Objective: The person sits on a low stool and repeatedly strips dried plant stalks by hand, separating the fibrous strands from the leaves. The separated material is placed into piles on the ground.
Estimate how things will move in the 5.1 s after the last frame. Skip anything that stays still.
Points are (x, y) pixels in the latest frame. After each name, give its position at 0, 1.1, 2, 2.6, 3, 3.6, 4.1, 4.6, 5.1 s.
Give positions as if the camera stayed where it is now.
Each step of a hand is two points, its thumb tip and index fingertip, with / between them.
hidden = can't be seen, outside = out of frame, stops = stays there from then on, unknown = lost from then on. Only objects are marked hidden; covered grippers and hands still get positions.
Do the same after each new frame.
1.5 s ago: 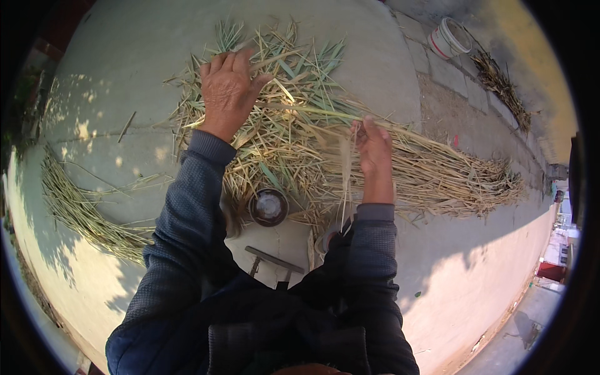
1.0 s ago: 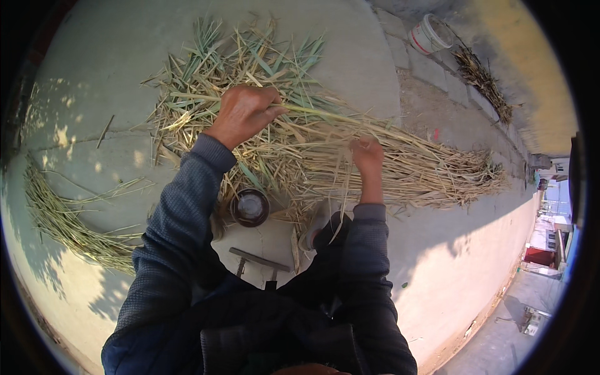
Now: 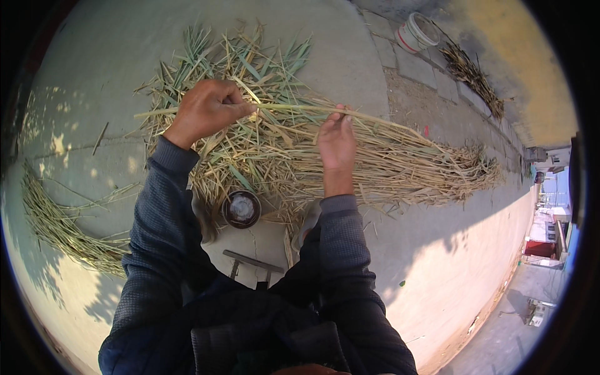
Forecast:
long pale green stalk: (305, 108) (263, 108) (271, 122) (271, 122) (258, 120) (250, 112) (257, 122) (267, 121) (278, 120)
leafy stalk tip: hidden hidden (439, 159) (429, 146) (429, 149) (428, 153) (428, 157) (422, 157) (427, 160)
left hand: (248, 109)/(232, 111) (202, 114)/(193, 111) (261, 126)/(253, 118) (278, 126)/(269, 123) (271, 123)/(261, 119) (243, 119)/(234, 118) (255, 116)/(252, 122) (264, 126)/(259, 120) (278, 125)/(270, 123)
right hand: (350, 118)/(347, 108) (366, 110)/(359, 108) (297, 115)/(290, 116) (317, 112)/(310, 113) (314, 115)/(312, 119) (337, 111)/(335, 110) (311, 114)/(306, 115) stops

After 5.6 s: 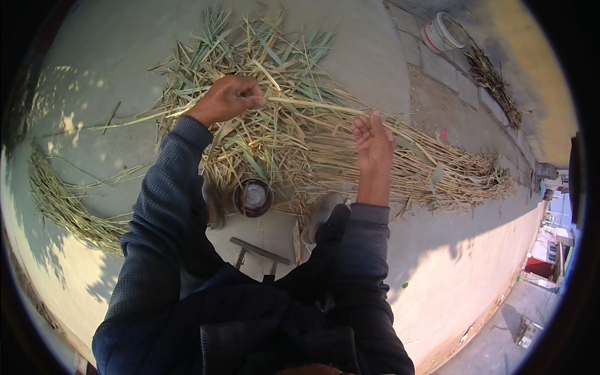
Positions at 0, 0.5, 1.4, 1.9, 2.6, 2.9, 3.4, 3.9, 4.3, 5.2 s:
long pale green stalk: (281, 100) (274, 111) (279, 113) (284, 105) (292, 105) (291, 108) (290, 106) (274, 103) (279, 109) (260, 95)
leafy stalk tip: (435, 171) (407, 156) (416, 154) (418, 157) (419, 150) (406, 142) (413, 145) (429, 165) (401, 143) (385, 140)
tan leaf sheath piece: (286, 101) (277, 54) (285, 69) hidden hidden hidden hidden hidden hidden hidden
left hand: (269, 104)/(262, 103) (268, 69)/(266, 70) (277, 85)/(274, 88) (279, 108)/(274, 105) (300, 110)/(293, 105) (305, 114)/(298, 108) (301, 108)/(295, 106) (304, 109)/(298, 110) (299, 113)/(292, 109) (263, 96)/(255, 93)
right hand: (372, 111)/(364, 112) (337, 113)/(332, 114) (359, 115)/(353, 118) (364, 114)/(357, 113) (339, 106)/(331, 103) (342, 108)/(332, 113) (331, 109)/(324, 107) (324, 109)/(320, 102) (320, 115)/(314, 114) (345, 114)/(343, 115)

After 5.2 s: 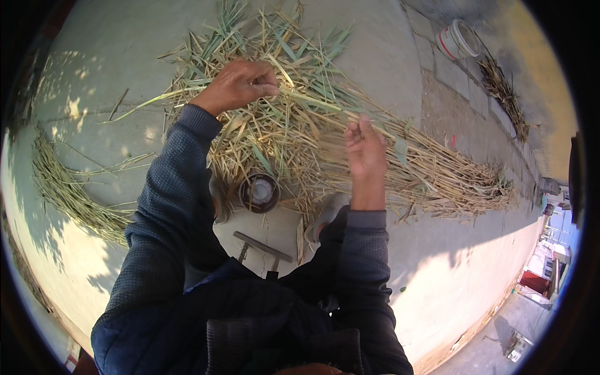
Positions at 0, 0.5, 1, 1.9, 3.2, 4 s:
long pale green stalk: (277, 91) (284, 96) (302, 109) (290, 105) (286, 97) (280, 94)
leafy stalk tip: (400, 147) (420, 138) (421, 151) (423, 150) (402, 153) (405, 151)
left hand: (280, 93)/(272, 89) (298, 102)/(289, 98) (309, 116)/(300, 109) (304, 112)/(297, 107) (249, 31)/(241, 30) (277, 96)/(271, 89)
right hand: (362, 117)/(359, 117) (398, 122)/(394, 119) (342, 115)/(335, 110) (334, 115)/(329, 110) (362, 122)/(356, 127) (369, 121)/(361, 123)

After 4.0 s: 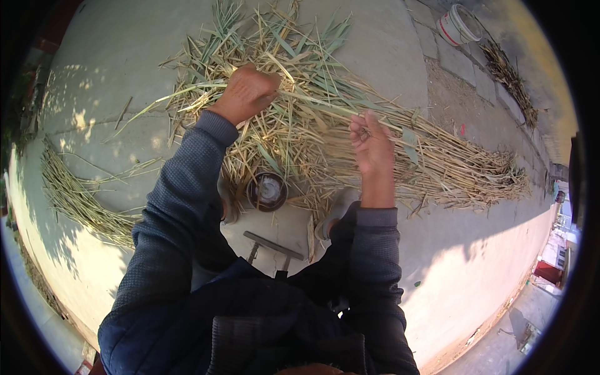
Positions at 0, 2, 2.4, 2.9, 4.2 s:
long pale green stalk: (277, 91) (286, 83) (262, 76) (229, 77) (249, 114)
leafy stalk tip: (409, 141) (459, 138) (454, 77) hidden hidden
tan leaf sheath piece: hidden hidden hidden (365, 84) (429, 121)
left hand: (274, 92)/(267, 86) (308, 97)/(301, 88) (296, 93)/(285, 88) (302, 88)/(291, 83) (309, 120)/(296, 115)
right hand: (370, 112)/(363, 115) (397, 130)/(395, 124) (376, 160)/(377, 158) (348, 90)/(356, 65) (406, 116)/(406, 115)

